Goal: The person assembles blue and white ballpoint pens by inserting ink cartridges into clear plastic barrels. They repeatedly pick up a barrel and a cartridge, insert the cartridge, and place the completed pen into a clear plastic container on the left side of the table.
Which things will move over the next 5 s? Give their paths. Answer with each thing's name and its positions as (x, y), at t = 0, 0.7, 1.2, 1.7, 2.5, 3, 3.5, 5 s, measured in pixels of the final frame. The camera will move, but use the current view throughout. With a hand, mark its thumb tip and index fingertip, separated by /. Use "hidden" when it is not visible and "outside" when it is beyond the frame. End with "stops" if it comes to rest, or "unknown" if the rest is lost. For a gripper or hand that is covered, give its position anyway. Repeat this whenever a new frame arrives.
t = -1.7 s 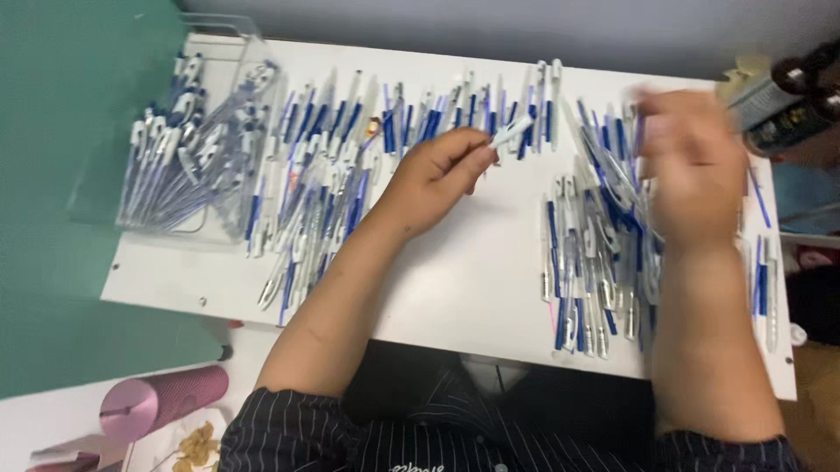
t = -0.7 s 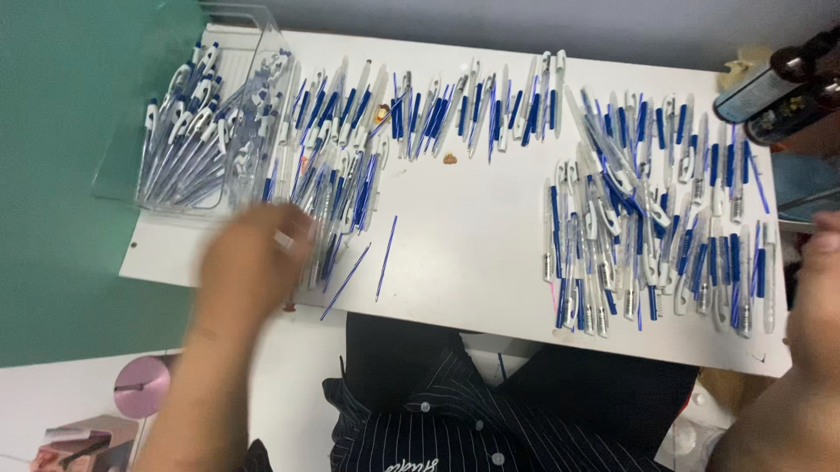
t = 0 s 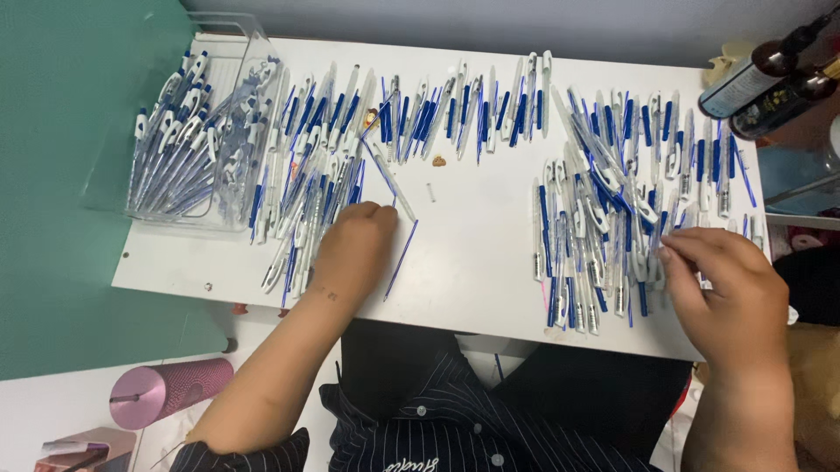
clear pen barrel with white clip: (391, 181) (450, 204) (506, 226) (473, 72) (484, 122) (459, 108) (481, 129) (486, 128)
left hand: (351, 244)/(373, 241) (381, 169)/(378, 180) (490, 238)/(503, 252) (465, 112)/(468, 99) (470, 141)/(481, 126) (443, 117)/(464, 114) (472, 132)/(483, 125) (471, 132)/(492, 137)
right hand: (670, 249)/(668, 239) (671, 234)/(668, 233) (608, 226)/(613, 192) (590, 164)/(590, 137) (559, 167)/(563, 134) (562, 162)/(563, 151) (541, 154)/(544, 153) (565, 240)/(558, 217)

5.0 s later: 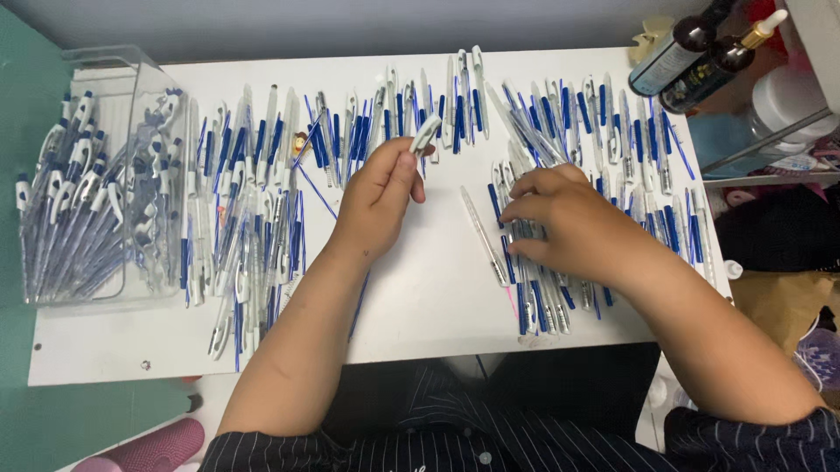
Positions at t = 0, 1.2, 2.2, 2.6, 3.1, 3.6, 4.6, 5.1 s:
clear pen barrel with white clip: (417, 144) (423, 162) (426, 163) (318, 131) (307, 236) (426, 282) (400, 265) (393, 250)
dark blue pen plunger: hidden hidden hidden hidden hidden hidden (360, 144) (426, 180)
left hand: (403, 150)/(427, 150) (411, 167)/(435, 170) (418, 174)/(436, 167) (315, 153)/(331, 121) (310, 255)/(321, 232) (423, 288)/(429, 272) (391, 271)/(406, 262) (387, 258)/(413, 247)
right hand: (518, 246)/(507, 223) (565, 93)/(552, 102) (488, 159)/(481, 76) (511, 174)/(493, 144) (422, 165)/(413, 149) (431, 129)/(423, 119) (357, 145)/(367, 121) (430, 165)/(431, 141)

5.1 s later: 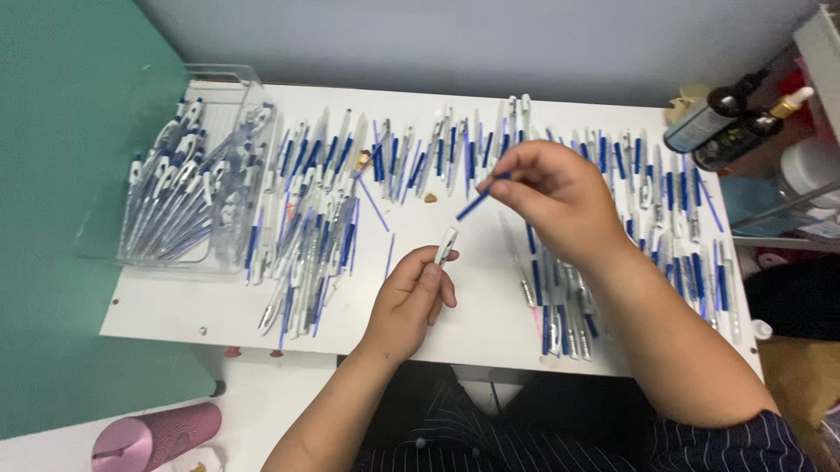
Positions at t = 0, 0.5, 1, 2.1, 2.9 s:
clear pen barrel with white clip: (440, 258) (491, 275) (495, 277) (487, 289) (493, 291)
dark blue pen plunger: (482, 197) (541, 228) (527, 243) hidden hidden
left hand: (434, 264)/(457, 258) (482, 277)/(508, 276) (487, 282)/(513, 277) (476, 285)/(510, 277) (483, 285)/(522, 295)
right hand: (488, 184)/(491, 165) (542, 215)/(547, 202) (525, 214)/(520, 230) (509, 257)/(484, 234) (518, 244)/(511, 247)

